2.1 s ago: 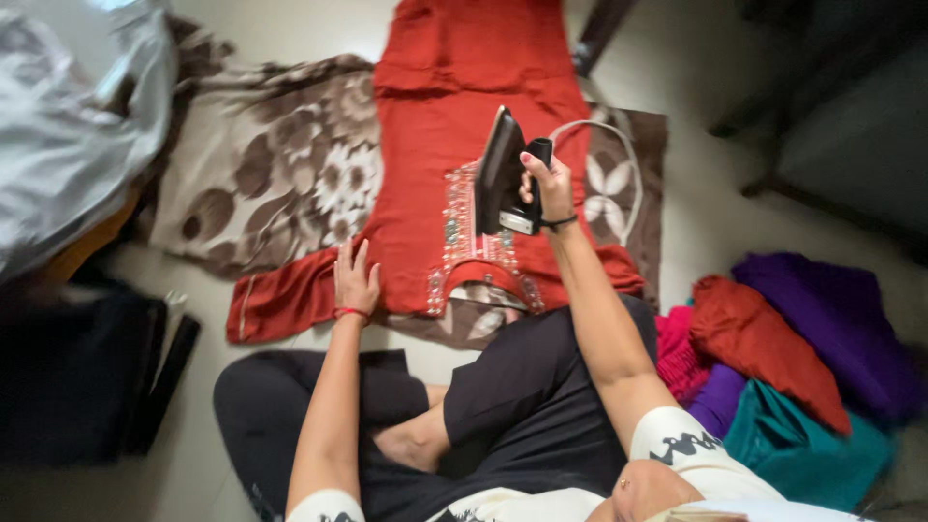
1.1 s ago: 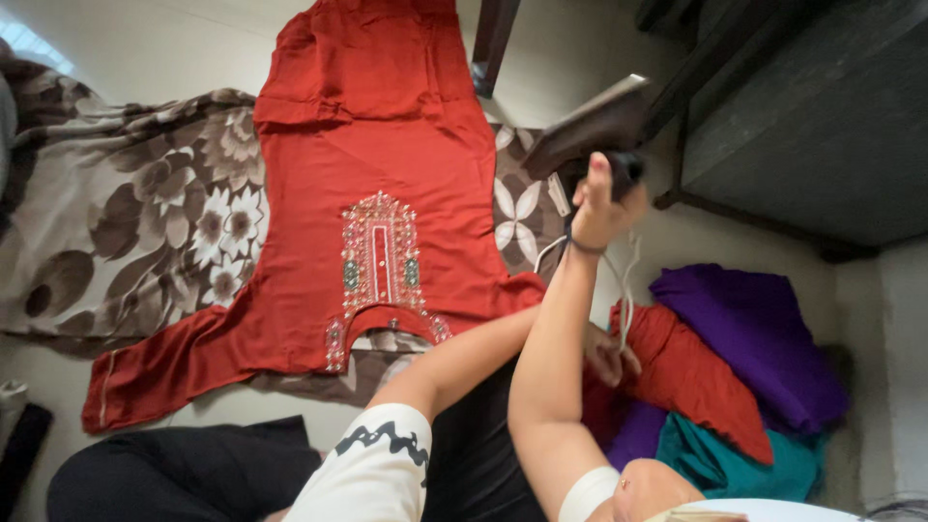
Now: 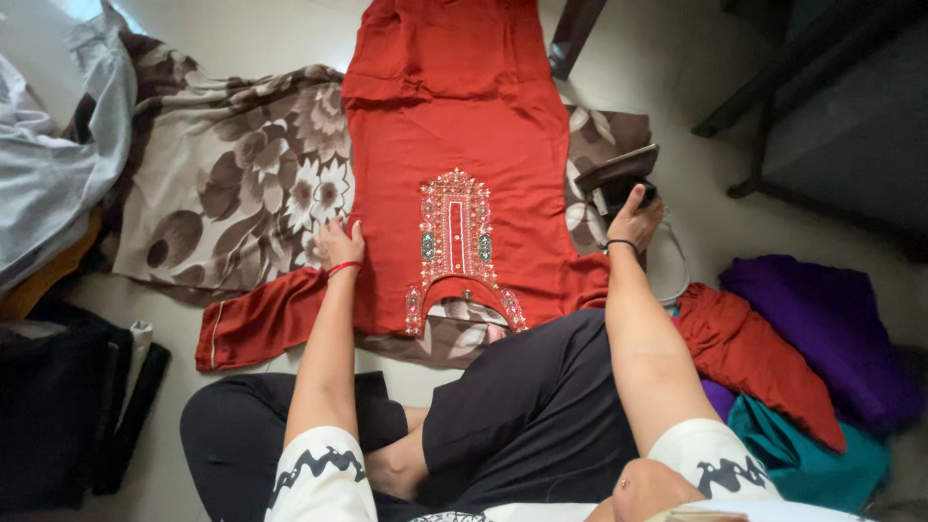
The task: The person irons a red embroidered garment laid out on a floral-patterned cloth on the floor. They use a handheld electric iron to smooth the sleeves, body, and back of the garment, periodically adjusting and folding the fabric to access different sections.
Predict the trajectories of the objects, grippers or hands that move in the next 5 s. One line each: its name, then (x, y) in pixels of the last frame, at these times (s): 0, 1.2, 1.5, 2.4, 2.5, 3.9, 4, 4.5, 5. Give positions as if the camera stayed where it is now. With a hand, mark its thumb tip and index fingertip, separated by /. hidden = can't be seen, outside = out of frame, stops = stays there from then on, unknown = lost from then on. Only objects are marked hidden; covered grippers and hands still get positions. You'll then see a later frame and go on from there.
red embroidered garment: (457, 174) (461, 203) (467, 218) (453, 196) (452, 200) (429, 257) (429, 257) (447, 260) (459, 263)
left hand: (358, 222)/(338, 215) (354, 296)/(353, 283) (368, 333)/(366, 318) (359, 118)/(331, 122) (363, 114)/(347, 126) (380, 105)/(369, 84) (385, 155)/(385, 143) (457, 252)/(454, 237) (440, 279)/(442, 267)
right hand: (641, 181)/(656, 190) (586, 301)/(577, 297) (585, 336)/(577, 337) (504, 97)/(533, 87) (501, 107)/(537, 87) (447, 107)/(462, 73) (443, 126)/(451, 99) (475, 224)/(484, 210) (503, 216)/(504, 201)

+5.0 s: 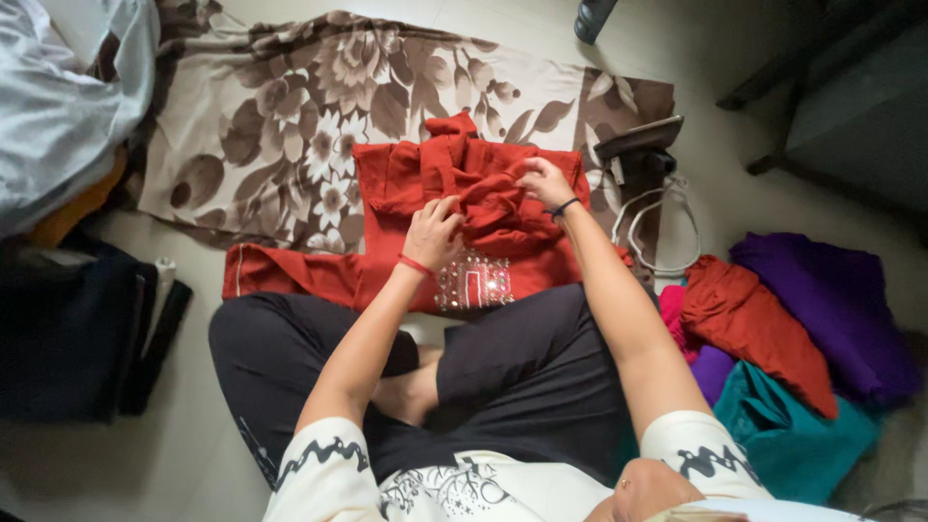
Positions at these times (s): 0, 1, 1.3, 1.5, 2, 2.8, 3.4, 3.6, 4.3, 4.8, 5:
red embroidered garment: (476, 220) (468, 220) (465, 219) (465, 218) (469, 222) (469, 225) (476, 222) (483, 227) (476, 239) (469, 149) (477, 124)
left hand: (457, 234)/(460, 222) (495, 225)/(474, 210) (463, 226)/(478, 215) (477, 233)/(482, 227) (493, 198)/(490, 177) (487, 204)/(467, 201) (406, 252)/(388, 236) (369, 247)/(357, 234) (362, 334)/(359, 326) outside (394, 1)/outside
right hand: (520, 178)/(521, 163) (505, 182)/(500, 170) (502, 185)/(497, 173) (501, 190)/(494, 180) (509, 195)/(498, 183) (516, 175)/(518, 168) (629, 126)/(631, 126) (638, 130)/(640, 129) (574, 245)/(575, 247) outside outside

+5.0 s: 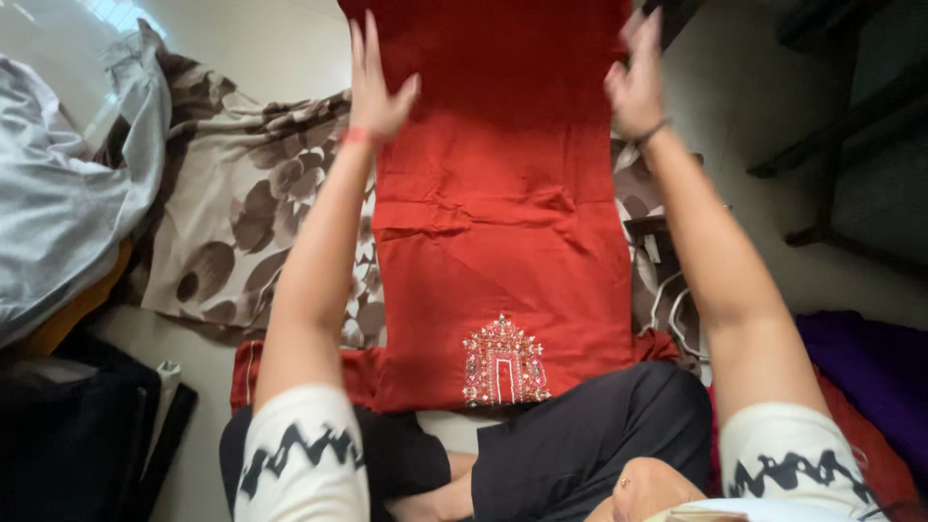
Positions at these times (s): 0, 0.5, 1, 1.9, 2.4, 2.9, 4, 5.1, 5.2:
black electric iron: (650, 236) (650, 236) (650, 236) (650, 236) (650, 236) (650, 236) (681, 245) (599, 291) (593, 294)
red embroidered garment: (502, 210) (487, 222) (487, 225) (465, 234) (473, 236) (469, 237) (473, 219) stops
left hand: (411, 86)/(366, 33) (397, 283)/(379, 285) (384, 300)/(374, 303) (349, 250)/(339, 252) (344, 252)/(338, 247) (347, 237)/(338, 239) (544, 344)/(551, 326) (526, 321)/(526, 311) (509, 297)/(506, 286)
right hand: (618, 73)/(642, 27) (594, 277)/(616, 253) (604, 298)/(616, 294) (574, 258)/(583, 247) (596, 244)/(603, 240) (593, 234)/(603, 230) (632, 265)/(659, 272) (570, 247)/(589, 244) (565, 250)/(584, 247)

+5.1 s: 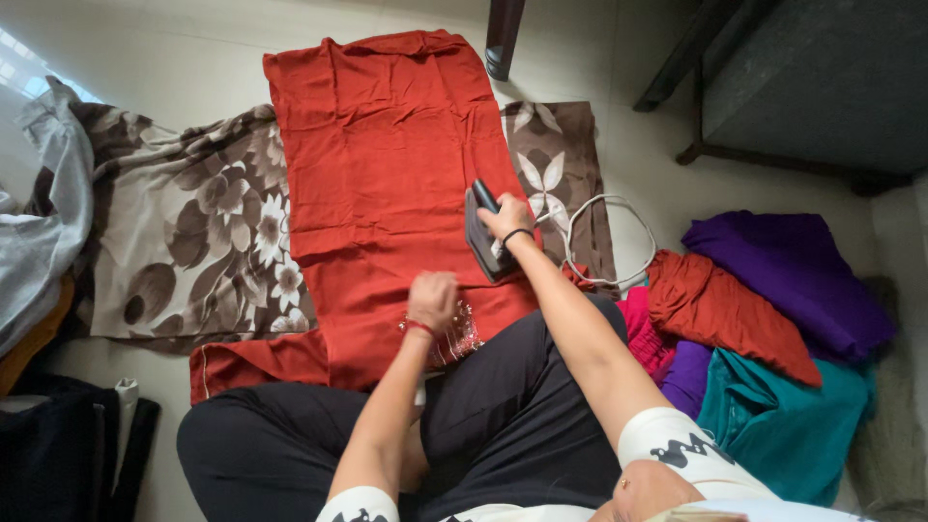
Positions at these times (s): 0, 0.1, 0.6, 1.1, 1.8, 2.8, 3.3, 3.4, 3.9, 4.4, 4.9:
black electric iron: (489, 232) (487, 237) (478, 187) (491, 180) (489, 194) (456, 229) (442, 153) (440, 150) (445, 234) (417, 198) (414, 189)
left hand: (454, 285)/(454, 277) (434, 267)/(432, 259) (417, 256)/(396, 228) (416, 255)/(387, 227) (393, 254)/(365, 232) (368, 271)/(343, 244) (368, 273)/(344, 244) (367, 273)/(342, 244) (310, 290)/(292, 278) (321, 290)/(310, 292) (320, 306)/(309, 310)
right hand: (481, 211)/(499, 207) (478, 216)/(496, 211) (479, 172)/(495, 164) (492, 161)/(503, 154) (493, 177)/(503, 172) (462, 210)/(474, 207) (447, 133)/(457, 131) (444, 131)/(455, 130) (451, 214)/(460, 210) (426, 177)/(439, 176) (423, 170)/(434, 167)

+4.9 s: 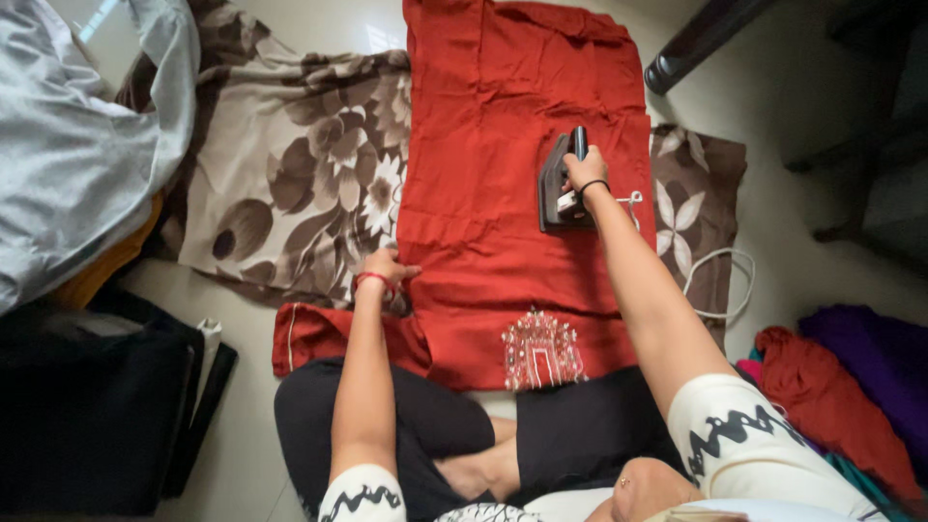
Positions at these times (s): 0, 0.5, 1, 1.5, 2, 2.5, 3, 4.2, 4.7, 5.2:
black electric iron: (564, 183) (546, 232) (539, 171) (518, 242) (510, 159) (494, 209) (470, 183) (439, 175) (430, 217) (427, 171)
left hand: (419, 269)/(402, 267) (411, 262)/(396, 255) (420, 248)/(398, 255) (411, 249)/(395, 245) (411, 249)/(394, 244) (404, 248)/(395, 241) (401, 244)/(394, 236) (375, 216)/(358, 202) (360, 204)/(344, 197) (358, 203)/(344, 197)
right hand: (568, 158)/(578, 157) (549, 207)/(558, 208) (546, 122)/(545, 141) (528, 196)/(525, 215) (522, 109)/(518, 131) (503, 159)/(500, 182) (482, 129)/(479, 153) (451, 126)/(448, 147) (436, 167)/(436, 187) (432, 120)/(431, 142)

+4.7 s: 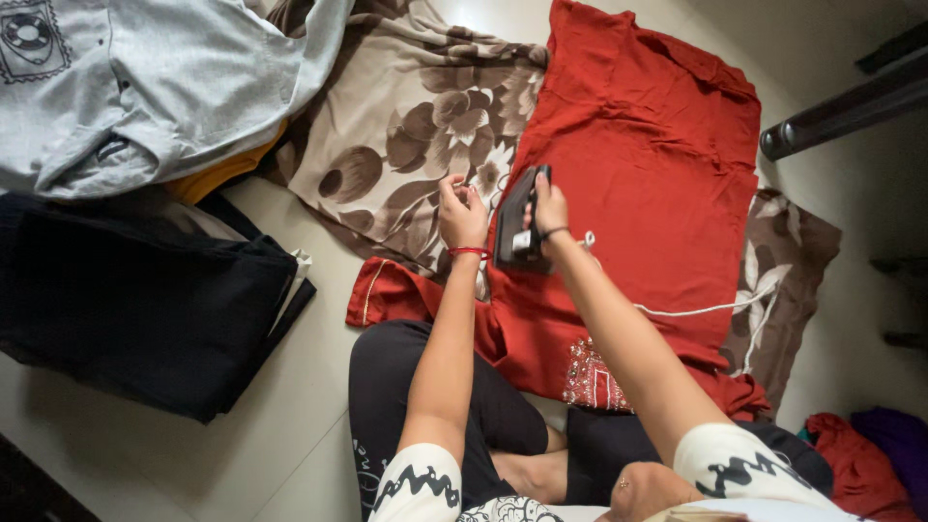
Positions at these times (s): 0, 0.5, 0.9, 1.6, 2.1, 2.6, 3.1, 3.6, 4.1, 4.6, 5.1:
black electric iron: (522, 220) (529, 176) (510, 224) (539, 213) (651, 263) (714, 293) (634, 304) (545, 236) (665, 218) (714, 287) (742, 226)
left hand: (472, 189)/(459, 179) (469, 188)/(458, 179) (461, 186)/(448, 177) (496, 215)/(495, 200) (527, 269)/(516, 233) (511, 286)/(509, 252) (505, 282)/(502, 279) (491, 291)/(488, 290) (496, 288)/(492, 286) (612, 273)/(613, 239) (618, 277)/(617, 240)
right hand: (544, 175)/(537, 194) (551, 128)/(541, 149) (523, 178)/(518, 198) (548, 168)/(545, 188) (677, 219)/(668, 237) (731, 253)/(738, 267) (620, 296)/(635, 286) (525, 215)/(547, 216) (675, 181)/(686, 199) (739, 244)/(743, 260) (774, 181)/(759, 210)

